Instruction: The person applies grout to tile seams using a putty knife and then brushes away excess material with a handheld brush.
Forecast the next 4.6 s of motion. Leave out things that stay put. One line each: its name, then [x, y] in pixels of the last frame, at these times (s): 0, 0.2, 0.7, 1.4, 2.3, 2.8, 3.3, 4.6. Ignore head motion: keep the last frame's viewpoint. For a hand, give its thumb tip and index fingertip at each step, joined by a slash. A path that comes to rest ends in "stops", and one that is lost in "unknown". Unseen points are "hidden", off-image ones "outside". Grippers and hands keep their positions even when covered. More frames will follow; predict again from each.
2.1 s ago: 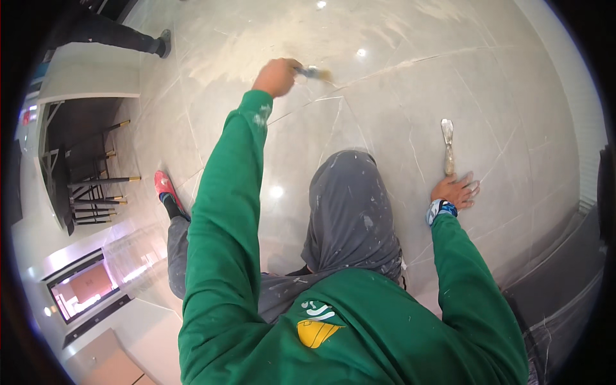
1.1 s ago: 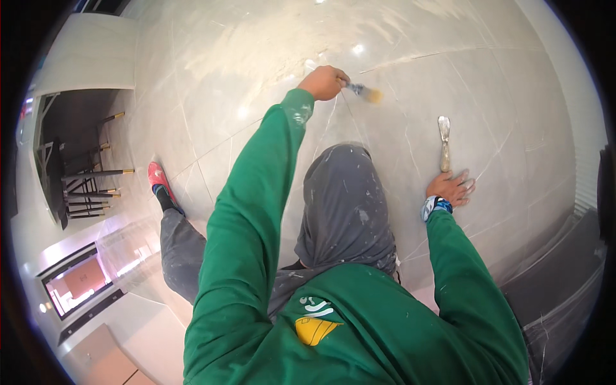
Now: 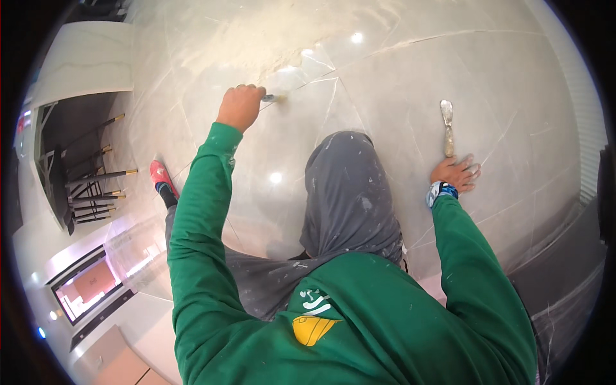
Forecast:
paint brush with blue handle: [269, 98] [284, 85] [260, 104] [297, 81] [291, 78] [287, 74] [159, 175] [186, 219]
metal putty knife with wooden handle: [449, 128] [449, 128] [449, 128] [449, 128] [449, 128] [449, 128] [449, 128] [312, 95]
left hand: [251, 98]/[261, 96] [269, 85]/[278, 83] [246, 103]/[255, 98] [273, 87]/[282, 83] [276, 84]/[283, 81] [271, 79]/[275, 73] [155, 204]/[157, 193] [184, 242]/[186, 234]
right hand: [455, 159]/[473, 157] [455, 158]/[475, 157] [456, 159]/[474, 157] [457, 158]/[474, 157] [456, 157]/[474, 155] [456, 155]/[474, 154] [462, 150]/[477, 147] [330, 85]/[340, 81]

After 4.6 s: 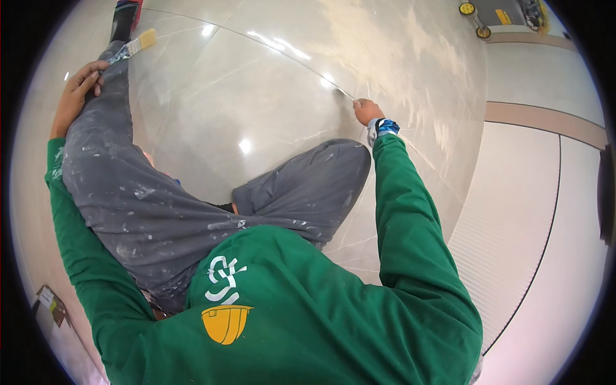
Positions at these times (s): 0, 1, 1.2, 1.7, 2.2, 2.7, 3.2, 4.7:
paint brush with blue handle: [129, 50] [121, 50] [122, 49] [121, 53] [151, 66] [243, 81] [336, 28] [386, 82]
metal putty knife with wooden handle: [348, 95] [365, 174] [364, 181] [370, 184] stops
left hand: [95, 75]/[106, 67] [91, 75]/[100, 68] [89, 74]/[98, 68] [89, 74]/[99, 69] [83, 103]/[98, 97] [171, 86]/[193, 84] [332, 7]/[337, 11] [385, 77]/[385, 79]
right hand: [353, 101]/[354, 104] [363, 175]/[368, 172] [359, 186]/[369, 179] [371, 229]/[379, 235] [376, 235]/[379, 244] [375, 237]/[379, 246] stops

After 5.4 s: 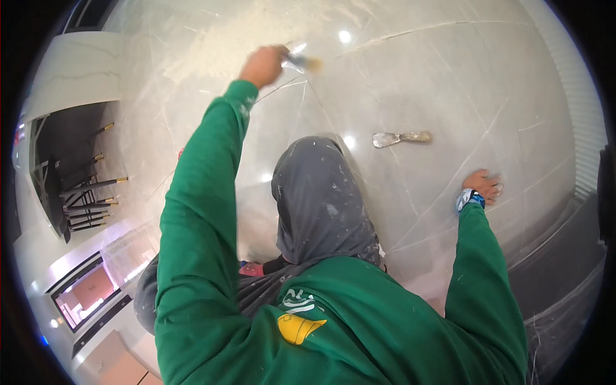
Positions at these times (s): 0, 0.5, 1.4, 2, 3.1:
paint brush with blue handle: [297, 61] [289, 50] [300, 73] [307, 89] [267, 41]
left hand: [287, 62]/[292, 59] [276, 57]/[278, 54] [276, 79]/[278, 78] [285, 78]/[289, 74] [258, 45]/[263, 43]

